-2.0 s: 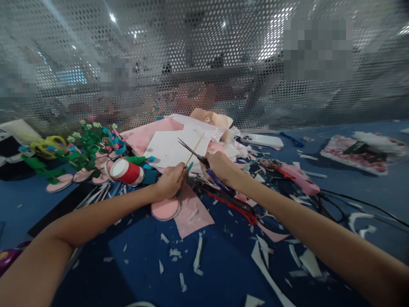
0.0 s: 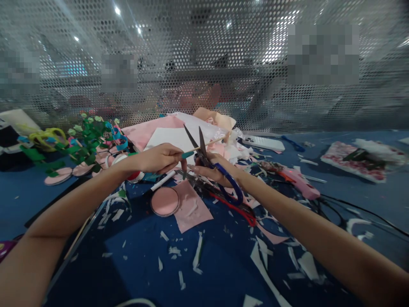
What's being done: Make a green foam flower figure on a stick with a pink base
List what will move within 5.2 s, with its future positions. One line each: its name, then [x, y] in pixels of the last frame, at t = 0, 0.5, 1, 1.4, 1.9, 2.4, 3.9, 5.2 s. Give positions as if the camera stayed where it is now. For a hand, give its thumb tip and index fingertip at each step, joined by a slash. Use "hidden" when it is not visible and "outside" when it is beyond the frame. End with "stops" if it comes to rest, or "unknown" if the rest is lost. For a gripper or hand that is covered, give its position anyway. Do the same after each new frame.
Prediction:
thin wooden stick: [201, 148] [200, 147] [200, 148] [203, 144] [207, 144] [206, 145] [202, 145] [200, 133]
left hand: [190, 159]/[186, 173] [185, 158]/[184, 169] [184, 159]/[184, 170] [188, 157]/[187, 171] [190, 157]/[186, 177] [191, 160]/[186, 177] [176, 154]/[187, 151] [178, 147]/[182, 146]
right hand: [187, 168]/[196, 169] [190, 168]/[199, 171] [189, 168]/[199, 169] [191, 169]/[197, 169] [190, 170]/[198, 168] [190, 167]/[201, 169] [192, 159]/[205, 173] [192, 158]/[207, 172]

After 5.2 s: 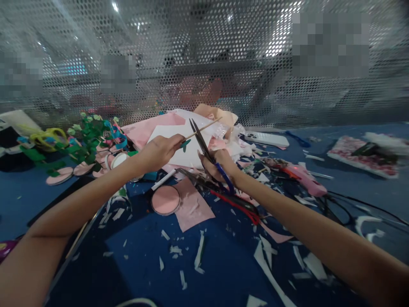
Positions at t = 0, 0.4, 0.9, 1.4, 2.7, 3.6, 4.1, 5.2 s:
large blue-handled scissors: [210, 158] [210, 158] [211, 158] [209, 160] [210, 159] [207, 158] [208, 158] [211, 147]
thin wooden stick: [201, 130] [202, 136] [204, 142] [201, 137] [202, 141] [199, 138] [200, 142] [199, 135]
left hand: [178, 145]/[182, 143] [178, 148]/[181, 147] [176, 153]/[184, 150] [177, 148]/[183, 148] [178, 154]/[184, 149] [174, 152]/[181, 145] [172, 157]/[184, 148] [187, 156]/[188, 161]
right hand: [192, 156]/[208, 170] [191, 159]/[207, 173] [189, 163]/[207, 175] [199, 158]/[204, 170] [190, 166]/[210, 172] [189, 163]/[207, 171] [199, 161]/[208, 173] [211, 149]/[220, 143]

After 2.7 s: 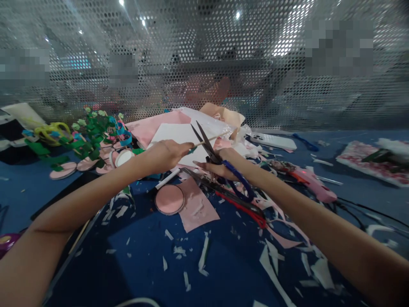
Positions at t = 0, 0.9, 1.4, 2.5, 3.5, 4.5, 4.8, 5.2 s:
large blue-handled scissors: [217, 159] [213, 158] [214, 158] [218, 147] [219, 145] [212, 156] [210, 158] [211, 162]
thin wooden stick: [209, 140] [206, 137] [207, 141] [208, 133] [205, 133] [198, 140] [196, 150] [197, 155]
left hand: [183, 153]/[190, 148] [180, 150]/[187, 143] [178, 155]/[189, 146] [194, 155]/[195, 161] [205, 165]/[198, 169] [194, 162]/[194, 166] [193, 165]/[191, 169] [192, 167]/[193, 169]
right hand: [195, 165]/[216, 172] [195, 162]/[213, 171] [204, 161]/[213, 173] [218, 148]/[228, 143] [222, 148]/[230, 143] unknown

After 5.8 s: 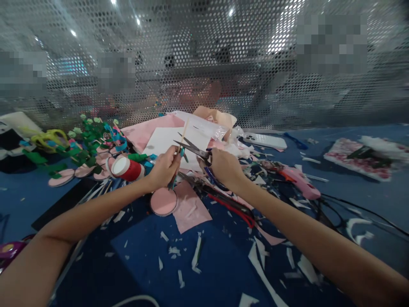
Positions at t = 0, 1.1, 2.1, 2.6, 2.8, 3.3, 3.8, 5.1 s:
large blue-handled scissors: [206, 156] [205, 155] [204, 155] [204, 152] [206, 149] [202, 160] hidden [213, 143]
thin wooden stick: [182, 138] [194, 132] [195, 140] [189, 138] [192, 135] [188, 167] [180, 141] [175, 144]
left hand: [185, 155]/[182, 159] [168, 153]/[163, 169] [164, 164]/[172, 164] [190, 164]/[183, 173] [186, 161]/[181, 170] [180, 167]/[183, 170] [182, 150]/[181, 157] [180, 150]/[180, 153]
right hand: [201, 159]/[210, 156] [185, 161]/[196, 160] [194, 156]/[202, 159] [205, 155]/[211, 151] [206, 154]/[212, 150] [201, 157]/[203, 162] unknown

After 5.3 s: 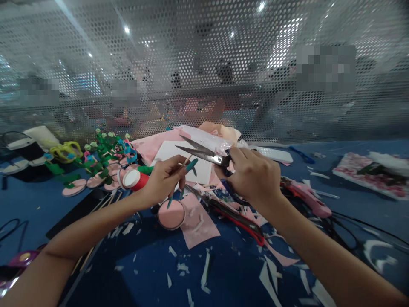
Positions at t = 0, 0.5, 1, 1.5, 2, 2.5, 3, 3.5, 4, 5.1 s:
large blue-handled scissors: [221, 160] [228, 157] [229, 159] [219, 162] [217, 165] [217, 169] [217, 167] [218, 163] [254, 143] [235, 150]
left hand: [192, 167]/[192, 169] [193, 165]/[192, 167] [186, 160]/[189, 158] [182, 158]/[186, 158] [174, 159]/[186, 157] [175, 160]/[189, 160] [180, 159]/[185, 169] [184, 160]/[189, 159] [196, 164]/[194, 170] [195, 165]/[193, 170]
right hand: [219, 162]/[228, 162] [218, 156]/[229, 163] [208, 163]/[222, 159] [207, 165]/[225, 166] [204, 175]/[223, 167] [202, 177]/[216, 168] [204, 176]/[220, 166] [207, 170]/[225, 165] [233, 140]/[244, 154] [215, 159]/[228, 144]

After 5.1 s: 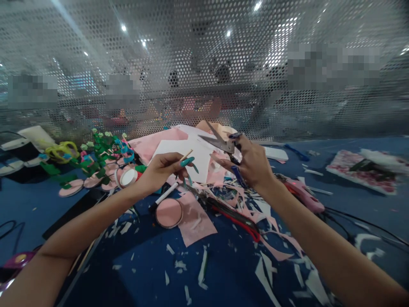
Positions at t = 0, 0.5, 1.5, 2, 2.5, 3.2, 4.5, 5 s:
large blue-handled scissors: [231, 148] [218, 162] [216, 154] [213, 158] [218, 156] [227, 153] [214, 160] [217, 157]
left hand: [191, 163]/[190, 168] [189, 165]/[187, 166] [178, 159]/[181, 167] [175, 158]/[178, 162] [176, 158]/[181, 157] [184, 160]/[184, 170] [184, 160]/[181, 174] [191, 162]/[186, 173]
right hand: [211, 158]/[224, 142] [212, 160]/[226, 153] [211, 157]/[230, 154] [209, 159]/[226, 160] unknown

